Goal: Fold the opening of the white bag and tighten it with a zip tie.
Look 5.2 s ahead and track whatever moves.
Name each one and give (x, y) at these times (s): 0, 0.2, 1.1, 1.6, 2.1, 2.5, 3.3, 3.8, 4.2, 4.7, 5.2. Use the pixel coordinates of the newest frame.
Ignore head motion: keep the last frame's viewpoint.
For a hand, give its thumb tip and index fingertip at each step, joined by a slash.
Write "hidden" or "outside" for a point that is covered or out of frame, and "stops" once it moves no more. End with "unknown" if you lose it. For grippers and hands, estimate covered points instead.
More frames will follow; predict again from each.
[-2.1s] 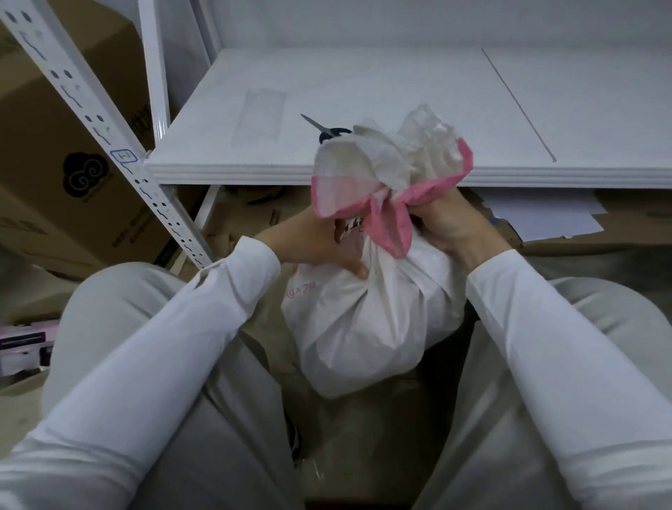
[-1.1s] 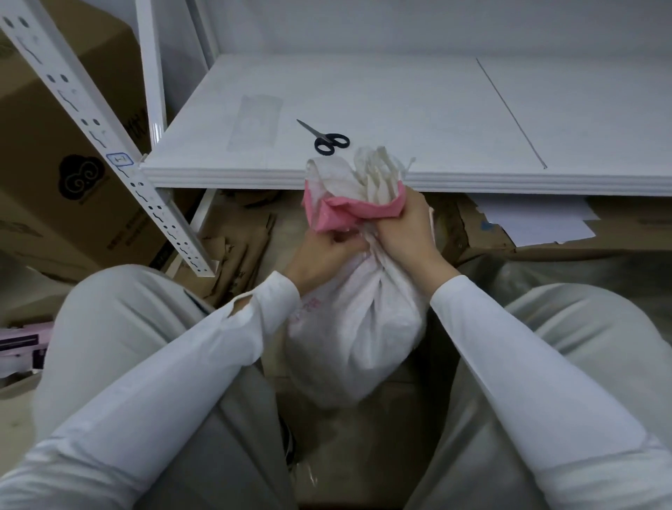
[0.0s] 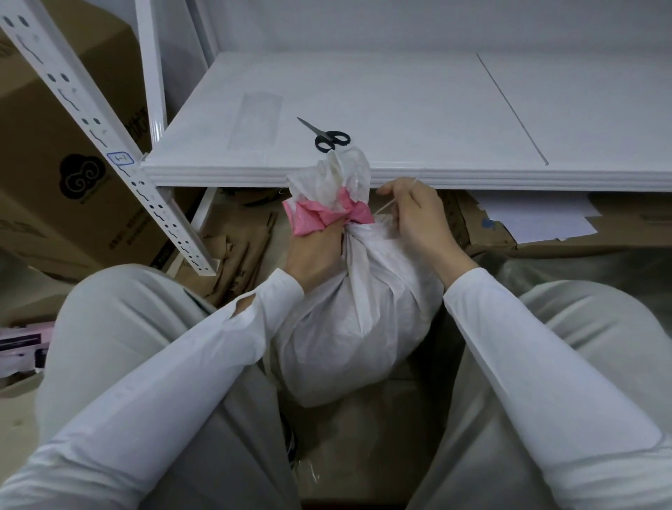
white woven bag with pink rim: (355, 294) (356, 283) (349, 297) (345, 307) (348, 299) (356, 287) (357, 312) (349, 327) stops
thin white zip tie: (387, 204) (383, 199) (379, 216) (357, 249) (364, 239) (376, 219) (376, 236) (359, 265) stops
left hand: (339, 229)/(335, 216) (354, 234)/(343, 232) (337, 202)/(339, 201) (351, 220)/(348, 229) (322, 262)/(337, 252) (340, 234)/(346, 225) (345, 261)/(343, 265) (345, 263)/(344, 268) (346, 269)/(346, 271) (354, 270)/(351, 274) (355, 267)/(352, 274)
right hand: (401, 186)/(378, 197) (391, 195)/(370, 194) (355, 225)/(362, 214) (338, 247)/(359, 235) (351, 245)/(365, 233) (365, 226)/(375, 216) (355, 256)/(362, 250) (340, 270)/(353, 267) (361, 257)/(356, 261) (355, 269)/(356, 264) (356, 268)/(361, 256)

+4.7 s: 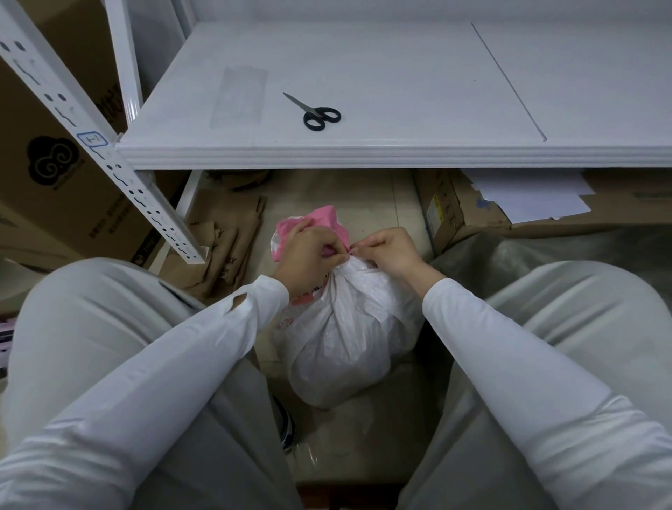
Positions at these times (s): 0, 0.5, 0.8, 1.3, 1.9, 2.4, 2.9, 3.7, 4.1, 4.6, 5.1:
right hand: (349, 253)/(349, 247) (350, 252)/(355, 239) (352, 250)/(354, 240) (351, 250)/(355, 242) (350, 252)/(352, 242) (351, 254)/(350, 243) (353, 254)/(350, 244) (352, 261)/(351, 247) (354, 257)/(355, 247) (360, 247)/(351, 247) (369, 250)/(363, 254)

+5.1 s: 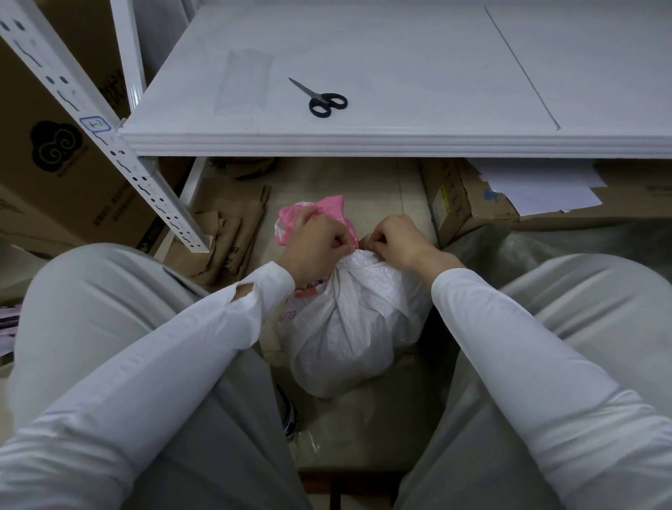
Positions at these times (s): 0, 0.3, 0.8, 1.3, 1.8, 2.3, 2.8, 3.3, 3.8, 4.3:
left hand: (350, 241)/(349, 250) (353, 241)/(351, 247) (356, 240)/(349, 244) (354, 239)/(350, 245) (353, 242)/(351, 250) (354, 245)/(356, 252) (362, 252)/(367, 250) (356, 250)/(363, 254) stops
right hand: (374, 240)/(368, 244) (367, 239)/(363, 233) (356, 239)/(360, 231) (357, 244)/(363, 236) (357, 246)/(363, 235) (357, 247)/(362, 237) (355, 248)/(359, 240) (359, 245)/(357, 238) (359, 248)/(363, 239) (360, 252)/(356, 242)

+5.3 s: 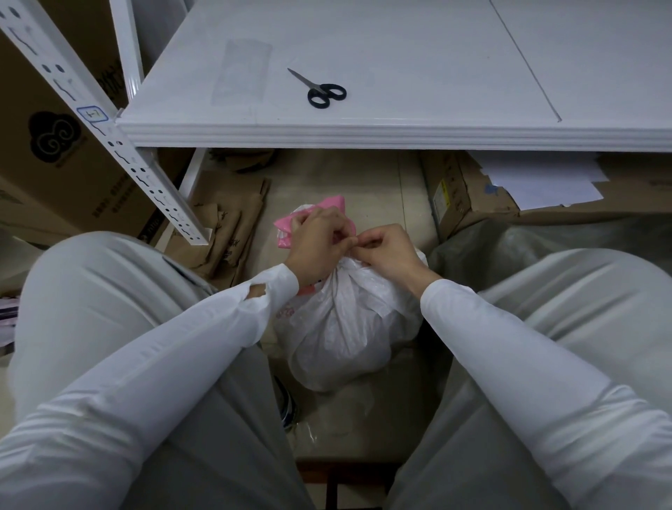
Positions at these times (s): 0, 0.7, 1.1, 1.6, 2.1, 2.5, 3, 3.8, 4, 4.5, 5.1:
thin white zip tie: hidden (349, 247) (351, 254) (362, 245) (365, 249) hidden hidden (372, 244) (372, 250) (372, 244) (371, 242)
left hand: (353, 239)/(351, 243) (346, 249)/(348, 246) (344, 248)/(348, 254) (347, 240)/(345, 251) (353, 246)/(353, 254) (354, 248)/(354, 252) (357, 250)/(357, 256) (358, 250)/(354, 252) (358, 252)/(357, 254) (358, 246)/(358, 248) (362, 243)/(362, 250)
right hand: (345, 250)/(348, 250) (354, 248)/(352, 247) (358, 258)/(351, 250) (370, 243)/(366, 243) (376, 252)/(369, 259) (377, 255)/(379, 262) (377, 261)/(374, 260) (376, 253)/(383, 265) (379, 261)/(389, 266) (382, 246)/(382, 259) (374, 245)/(372, 249)

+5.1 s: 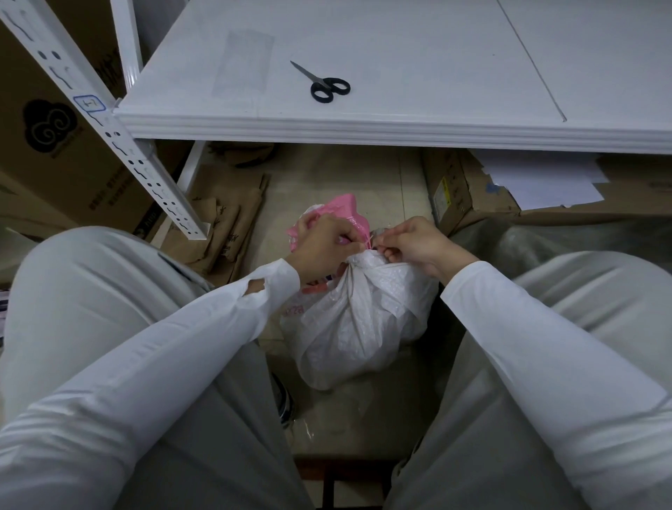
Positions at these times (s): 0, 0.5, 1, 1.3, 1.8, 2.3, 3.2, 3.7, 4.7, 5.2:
thin white zip tie: (373, 240) (370, 242) (368, 248) stops
left hand: (363, 241)/(364, 248) (364, 245)/(362, 256) (360, 245)/(357, 255) (364, 248)/(359, 260) (363, 252)/(362, 261) (369, 256)/(368, 264) (367, 247)/(362, 254) (372, 247)/(370, 253) (371, 244)/(369, 251) (363, 243)/(360, 253)

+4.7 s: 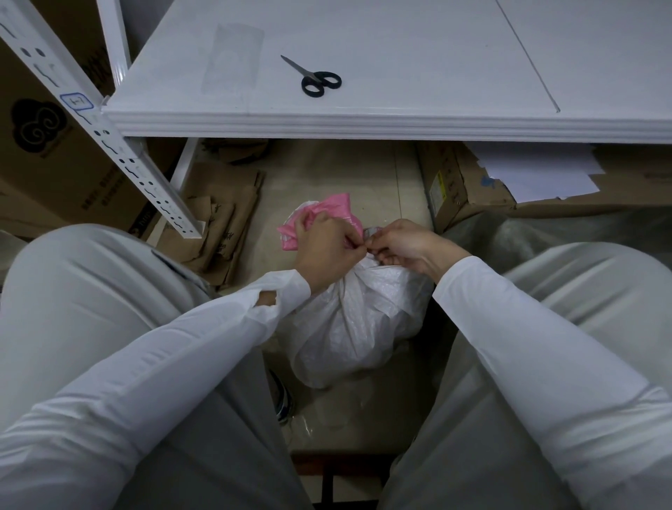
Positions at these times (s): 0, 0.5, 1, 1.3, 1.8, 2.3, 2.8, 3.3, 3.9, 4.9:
left hand: (364, 239)/(363, 247) (356, 239)/(354, 249) (351, 237)/(350, 252) (350, 235)/(347, 248) (351, 235)/(347, 249) (352, 226)/(353, 236) (350, 234)/(345, 248) (358, 238)/(355, 245) (352, 232)/(351, 240) (352, 230)/(346, 239)
right hand: (366, 247)/(364, 248) (366, 248)/(364, 251) (367, 240)/(360, 248) (368, 239)/(365, 248) (356, 239)/(356, 249) (363, 226)/(361, 230) (364, 231)/(361, 238) (361, 235)/(363, 238) (362, 236)/(361, 237) (361, 232)/(356, 236)

